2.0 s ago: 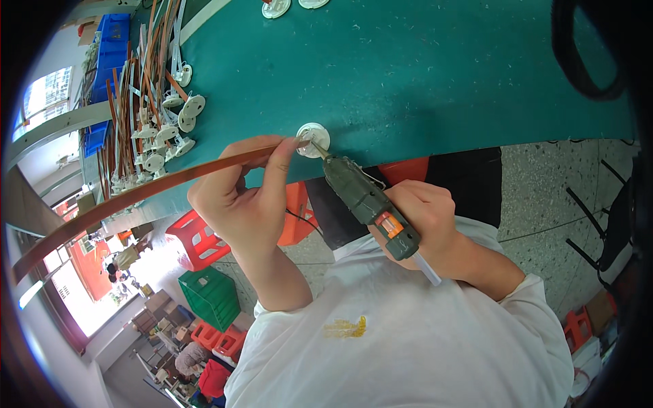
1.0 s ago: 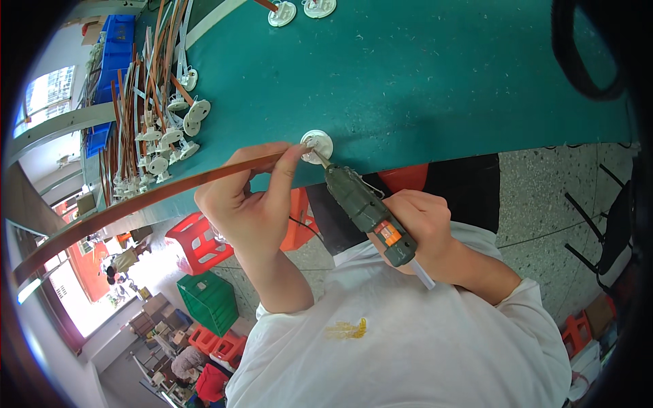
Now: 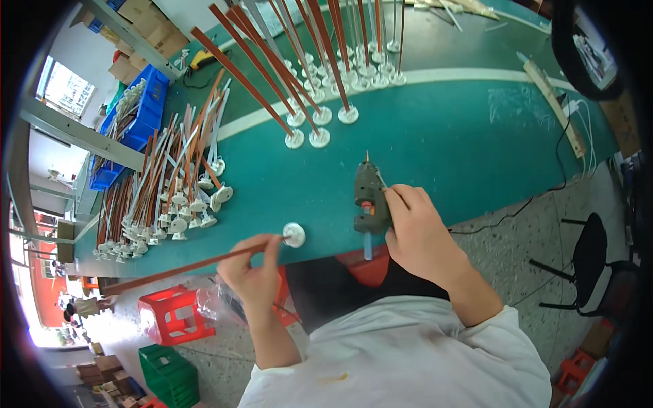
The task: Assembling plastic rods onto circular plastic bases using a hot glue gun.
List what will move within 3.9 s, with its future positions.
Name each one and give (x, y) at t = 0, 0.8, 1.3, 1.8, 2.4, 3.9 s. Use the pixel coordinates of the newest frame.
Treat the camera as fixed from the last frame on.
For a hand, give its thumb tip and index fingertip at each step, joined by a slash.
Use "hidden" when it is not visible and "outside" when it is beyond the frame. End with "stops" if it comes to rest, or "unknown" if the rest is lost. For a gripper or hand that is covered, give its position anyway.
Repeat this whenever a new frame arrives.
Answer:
brown strip on round white base: (194, 266) (502, 129) (391, 31) (384, 32) (374, 33) (374, 33)
brown strip on round white base: (273, 73) (273, 73) (273, 73) (273, 73) (273, 73) (440, 51)
left hand: (271, 238)/(268, 237) (361, 220)/(346, 221) (289, 225)/(277, 250) stops
right hand: (396, 232)/(389, 199) (426, 162)/(426, 150) (375, 60)/(379, 57) (370, 67)/(374, 61) (354, 102)/(359, 95) (393, 107)/(396, 108)

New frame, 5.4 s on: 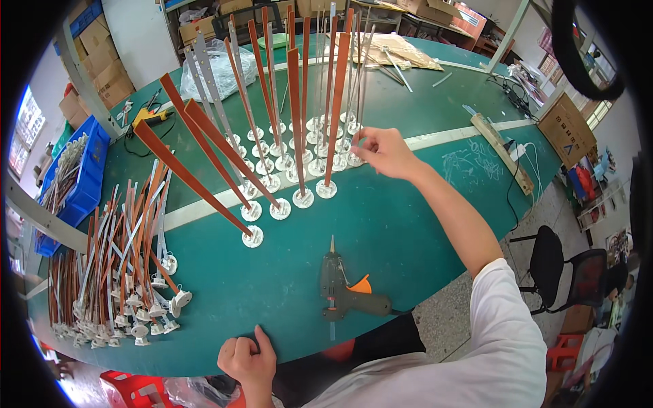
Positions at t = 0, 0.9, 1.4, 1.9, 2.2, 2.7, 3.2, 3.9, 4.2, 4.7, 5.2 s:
brown strip on round white base: (336, 110) (336, 110) (336, 110) (331, 116) (404, 101) (375, 89) (368, 90) stops
brown strip on round white base: (297, 123) (297, 123) (297, 123) (297, 123) (297, 123) (297, 123) (297, 123) (396, 90) (390, 91) stops
brown strip on round white base: (195, 183) (195, 183) (195, 183) (195, 183) (195, 183) (195, 183) (195, 183) (195, 183) (195, 183) (195, 183) (187, 211)
brown strip on round white base: (363, 90) (377, 76) (376, 82) stops
right hand: (357, 149)/(359, 145) (362, 120)/(364, 124) (370, 135)/(375, 129) (325, 170)/(330, 168) (366, 140)/(370, 141) (354, 131)/(359, 133) (307, 182)/(314, 173) (377, 124)/(380, 124) (372, 128)/(374, 127) (355, 167)/(360, 156) (243, 241)/(255, 236)

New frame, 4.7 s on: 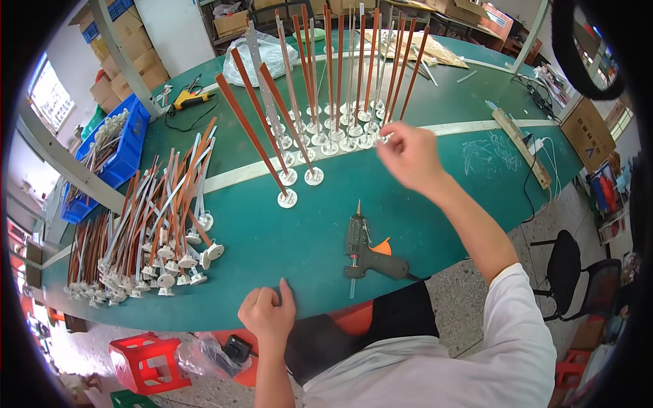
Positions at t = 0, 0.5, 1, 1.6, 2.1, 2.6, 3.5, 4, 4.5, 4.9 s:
brown strip on round white base: (253, 138) (237, 160) (355, 95) (339, 91) (339, 91) (346, 89) hidden hidden hidden hidden
brown strip on round white base: (288, 120) (288, 120) (288, 120) (288, 120) (288, 120) (288, 120) (288, 120) (288, 120) (345, 169) (452, 95)
left hand: (279, 282)/(273, 307) (280, 282)/(273, 305) (281, 282)/(275, 305) (317, 220)/(315, 213) (321, 192)/(316, 182) (270, 190)/(264, 203) (274, 191)/(268, 207) stops
right hand: (381, 142)/(386, 133) (278, 201)/(289, 198) (342, 142)/(349, 150) (413, 201)/(415, 193) (448, 212)/(446, 214) (335, 150)/(342, 144) (396, 82)/(402, 87) (446, 89)/(442, 85) (328, 177)/(331, 174) (448, 88)/(448, 94)

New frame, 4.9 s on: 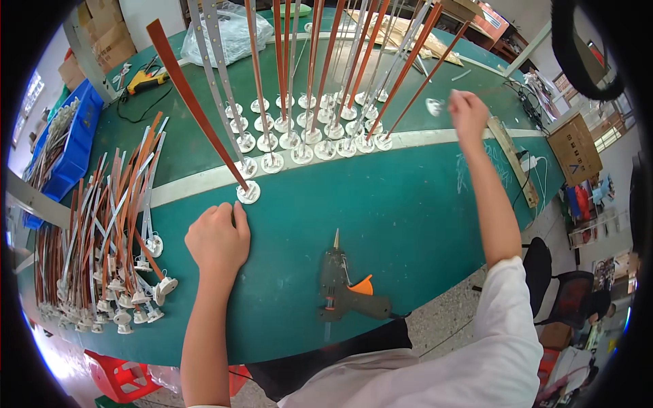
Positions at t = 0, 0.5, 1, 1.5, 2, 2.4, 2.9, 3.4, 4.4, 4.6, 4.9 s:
dark green hot glue gun: (344, 291) (344, 291) (344, 291) (344, 291) (344, 291) (344, 291) (344, 291) (344, 291) (436, 259) (436, 243) (427, 245)
brown strip on round white base: (459, 103) (411, 63) hidden hidden hidden hidden hidden hidden hidden hidden hidden
brown strip on round white base: (198, 110) (198, 110) (198, 110) (375, 211) (463, 62) (425, 60) hidden hidden hidden hidden hidden
left hand: (236, 206)/(228, 227) (236, 205)/(228, 226) (239, 203)/(230, 221) (235, 204)/(226, 221) (234, 204)/(224, 226) (234, 204)/(224, 227) (236, 204)/(226, 225) (239, 199)/(233, 210) (235, 201)/(232, 216) (207, 255)/(201, 258) (82, 279)/(80, 276)
right hand: (452, 91)/(449, 97) (391, 90)/(396, 91) (379, 138)/(377, 125) (342, 202)/(339, 204) (428, 75)/(428, 81) (403, 75)/(405, 79) (408, 78)/(414, 77) (446, 245)/(448, 246) (419, 267)/(408, 253) (422, 251)/(412, 237) (412, 256)/(404, 242)

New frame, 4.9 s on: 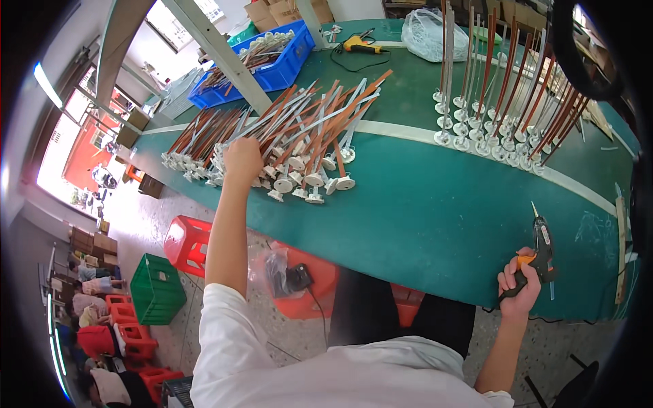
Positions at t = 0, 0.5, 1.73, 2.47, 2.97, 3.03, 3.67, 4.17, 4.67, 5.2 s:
dark green hot glue gun: (540, 253) (491, 284) (411, 310) stops
brown strip on round white base: hidden (268, 147) (408, 236) (411, 241) (411, 233) (413, 231) (400, 255) (401, 246) stops
left hand: (256, 147)/(254, 145) (286, 181)/(308, 186) (395, 252)/(398, 246) (397, 254)/(400, 248) (393, 253)/(401, 245) (393, 254)/(401, 246) (396, 256)/(390, 253) stops
right hand: (525, 263)/(524, 249) (465, 305)/(468, 287) (409, 322)/(413, 313) (406, 324)/(413, 316) (407, 320)/(413, 316) (407, 319)/(412, 315) (408, 329)/(418, 319) stops

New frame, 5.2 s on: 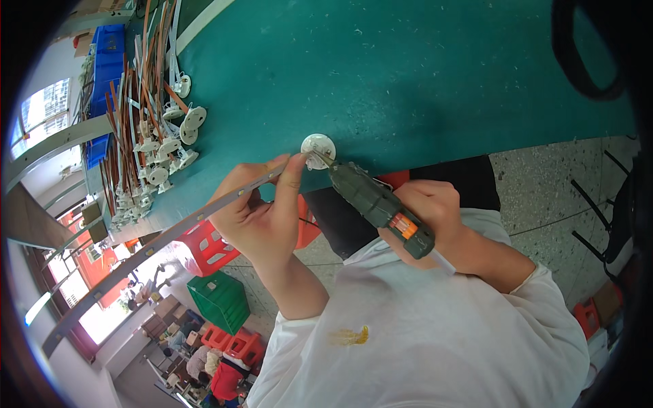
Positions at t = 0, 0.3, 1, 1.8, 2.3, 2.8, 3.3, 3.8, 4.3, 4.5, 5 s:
dark green hot glue gun: (380, 206) (379, 209) (588, 96) (601, 78) (600, 76) (594, 66) (594, 66) (594, 63) (590, 57) stops
brown strip on round white base: (166, 237) (143, 256) hidden hidden hidden hidden hidden hidden hidden hidden hidden
left hand: (296, 156)/(281, 161) (297, 157)/(282, 160) (266, 140)/(256, 141) outside outside (203, 4)/(205, 1) (105, 123)/(109, 135) (135, 110)/(134, 108) (130, 167)/(121, 153) (131, 171)/(126, 163) (123, 194)/(121, 190)
right hand: (390, 225)/(394, 215) (391, 228)/(395, 213) (584, 134)/(564, 128) (595, 89)/(586, 76) (595, 89)/(585, 76) (590, 78)/(580, 65) (588, 70)/(582, 56) (586, 67)/(581, 52) stops

